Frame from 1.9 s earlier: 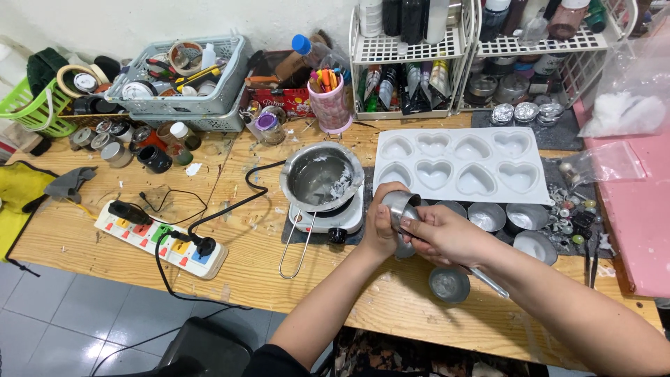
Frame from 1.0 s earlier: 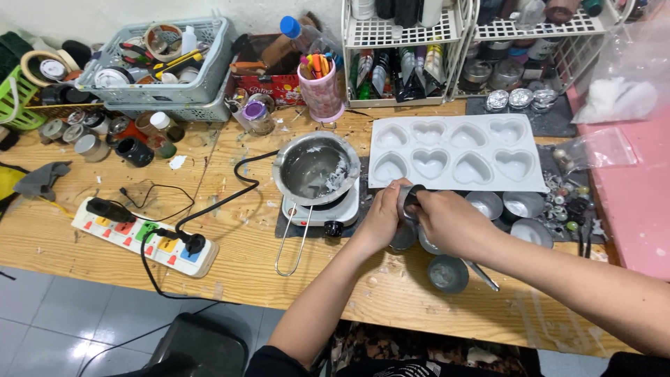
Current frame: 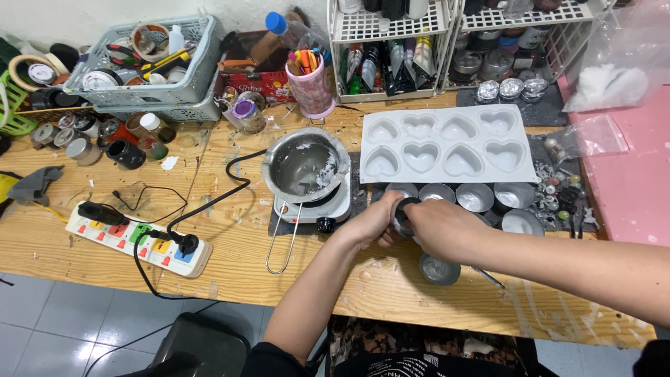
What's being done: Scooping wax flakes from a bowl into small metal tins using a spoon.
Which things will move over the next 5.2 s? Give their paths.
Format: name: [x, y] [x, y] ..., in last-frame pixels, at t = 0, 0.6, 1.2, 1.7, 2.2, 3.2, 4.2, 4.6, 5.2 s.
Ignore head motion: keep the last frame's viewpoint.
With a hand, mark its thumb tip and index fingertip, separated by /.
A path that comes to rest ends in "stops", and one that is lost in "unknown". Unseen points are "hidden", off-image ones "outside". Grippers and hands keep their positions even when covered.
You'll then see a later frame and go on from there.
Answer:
metal spoon: [450, 249] [437, 231] [464, 214] [399, 311] [423, 282] [424, 310] [369, 160] [457, 211] [444, 274]
small round metal tin: [404, 215] [394, 212] [397, 190] [396, 194] [399, 194] [396, 191] [392, 194] [391, 201] [387, 200]
small round metal tin: [440, 267] [440, 267] [440, 267] [440, 267] [440, 267] [440, 267] [440, 267] [440, 267] [417, 271]
left hand: [401, 191]/[389, 220] [402, 200]/[409, 199] [375, 171]/[394, 197] [376, 176]/[387, 209] [379, 175]/[388, 210] [379, 174]/[389, 208] [374, 174]/[390, 209] [370, 181]/[404, 194] [367, 183]/[401, 197]
right hand: [422, 226]/[419, 224] [382, 209]/[397, 224] [440, 233]/[438, 217] [403, 298]/[374, 288] [409, 283]/[392, 271] [417, 315]/[385, 283] [355, 170]/[348, 155] [440, 222]/[436, 203] [429, 297]/[404, 258]

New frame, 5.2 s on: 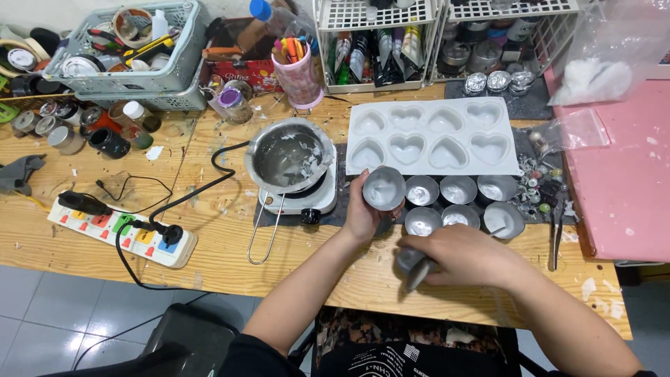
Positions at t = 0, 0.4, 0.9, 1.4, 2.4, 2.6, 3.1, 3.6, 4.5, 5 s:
metal spoon: [440, 262] [431, 245] [422, 198] [408, 201] [400, 191] [401, 193] [403, 193] [401, 195] [408, 207] [414, 203]
left hand: [363, 171]/[397, 185] [362, 175]/[396, 183] [365, 181]/[391, 174] [363, 185]/[383, 186] [359, 187]/[372, 170] [357, 179]/[373, 176] [361, 168]/[386, 181] [361, 171]/[389, 182] [374, 171]/[396, 189] [369, 177]/[395, 185]
right hand: [424, 285]/[400, 247] [430, 254]/[413, 234] [445, 205]/[430, 182] [415, 198]/[415, 193] [407, 190]/[408, 185] [407, 191]/[407, 186] [419, 203]/[415, 195] [417, 192]/[421, 192] [418, 213]/[422, 212] [432, 207]/[436, 202]

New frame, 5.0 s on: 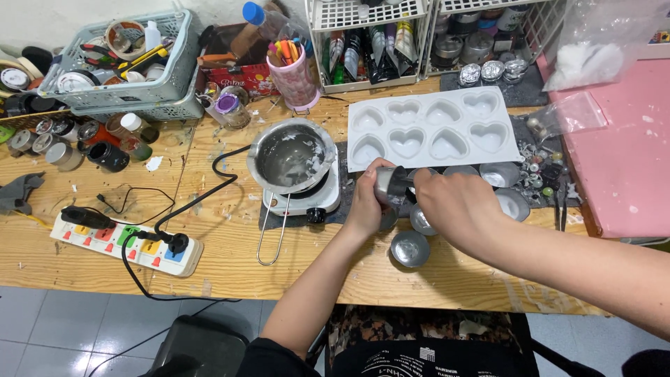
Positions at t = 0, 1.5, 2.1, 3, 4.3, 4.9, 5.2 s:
metal spoon: [417, 192] [425, 205] [425, 208] [429, 189] [415, 186] [420, 206] [431, 216]
small round metal tin: [392, 185] [403, 203] [402, 205] [380, 180] [397, 194] [394, 205] [403, 211]
left hand: [370, 169]/[396, 176] [389, 178]/[409, 192] [394, 182]/[410, 198] [352, 175]/[390, 191] [380, 168]/[406, 180] [386, 181]/[402, 194] [395, 188]/[404, 200]
right hand: [435, 195]/[438, 190] [435, 209]/[437, 206] [429, 217]/[427, 219] [385, 168]/[401, 196] [447, 203]/[417, 174] [425, 207]/[425, 201] [431, 222]/[428, 216]

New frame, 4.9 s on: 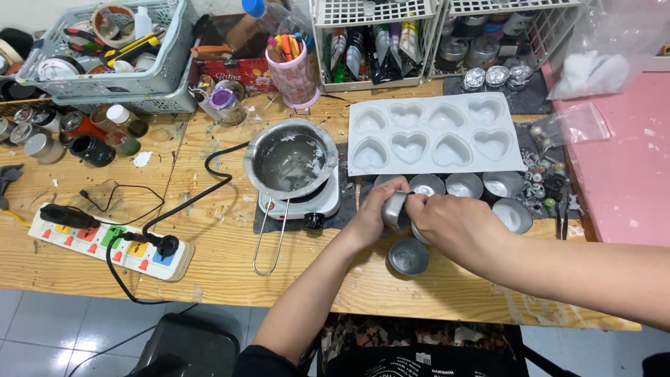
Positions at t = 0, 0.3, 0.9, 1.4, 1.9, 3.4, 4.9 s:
metal spoon: [424, 214] [435, 225] [458, 247] [414, 182] [340, 131] [414, 197] [406, 197]
small round metal tin: [397, 210] [406, 218] [402, 218] [391, 195] [383, 196] [394, 204] [387, 194]
left hand: [389, 185]/[406, 199] [399, 194]/[408, 206] [393, 208]/[406, 202] [364, 184]/[389, 171] [352, 176]/[392, 175] [384, 175]/[402, 195] [360, 171]/[391, 185]
right hand: [429, 215]/[430, 209] [434, 230]/[431, 224] [411, 226]/[417, 230] [361, 158]/[381, 186] [338, 138]/[344, 130] [436, 205]/[434, 197] [435, 210]/[428, 196]

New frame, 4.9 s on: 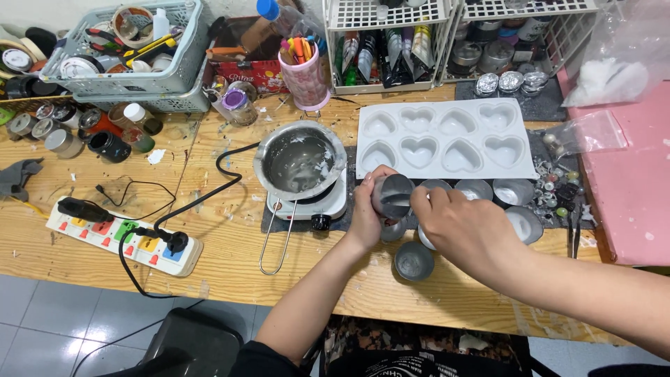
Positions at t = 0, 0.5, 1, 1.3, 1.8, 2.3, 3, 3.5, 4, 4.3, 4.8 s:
metal spoon: [412, 199] [413, 200] [409, 206] [413, 209] [419, 210] [446, 223] [334, 135] [410, 165] [425, 210] [424, 216] [470, 239]
small round metal tin: [394, 196] [395, 202] [393, 202] [396, 204] [401, 203] [398, 195] [401, 193] [393, 196] [406, 207] [409, 210] [416, 210]
left hand: [367, 172]/[398, 187] [371, 178]/[401, 187] [369, 177]/[399, 187] [380, 179]/[405, 193] [387, 175]/[407, 196] [373, 171]/[404, 181] [370, 173]/[402, 178] [368, 176]/[397, 192] [392, 180]/[415, 194] [393, 179]/[415, 202] [403, 189]/[411, 199]
right hand: [442, 213]/[435, 199] [442, 215]/[433, 199] [433, 213]/[433, 203] [427, 220]/[431, 212] [427, 221]/[426, 216] [399, 206]/[415, 228] [311, 162]/[343, 132] [423, 184]/[407, 165] [440, 214]/[441, 213] [427, 235]/[428, 223] [424, 219]/[429, 225]

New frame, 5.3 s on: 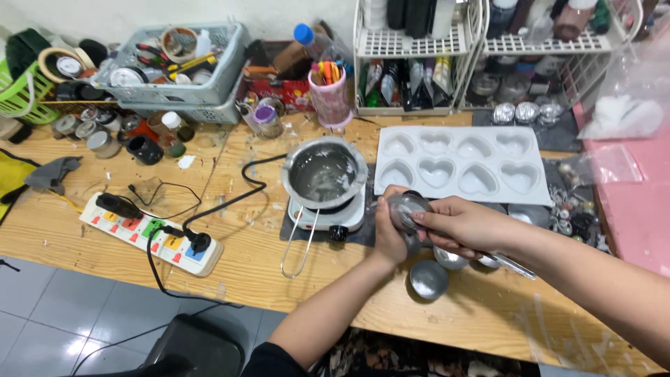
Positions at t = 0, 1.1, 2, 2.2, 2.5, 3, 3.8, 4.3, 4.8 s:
metal spoon: [455, 240] [447, 171] [442, 198] [450, 194] [441, 192] [456, 208] [453, 191] [445, 201] [445, 203]
small round metal tin: [409, 210] [410, 212] [418, 203] [416, 200] [416, 198] [419, 207] [413, 200] [422, 207] [424, 205]
left hand: [378, 197]/[410, 200] [384, 191]/[418, 195] [396, 201]/[411, 183] [389, 196]/[405, 179] [395, 201]/[405, 178] [392, 197]/[417, 188] [387, 197]/[408, 178] [402, 206]/[420, 182] [398, 200]/[415, 181]
right hand: [417, 215]/[425, 239] [433, 181]/[426, 172] [461, 210]/[457, 197] [472, 209]/[459, 178] [456, 213]/[449, 189] [472, 218]/[455, 197] [470, 203]/[464, 186] [466, 222]/[457, 197] [465, 225]/[453, 193]

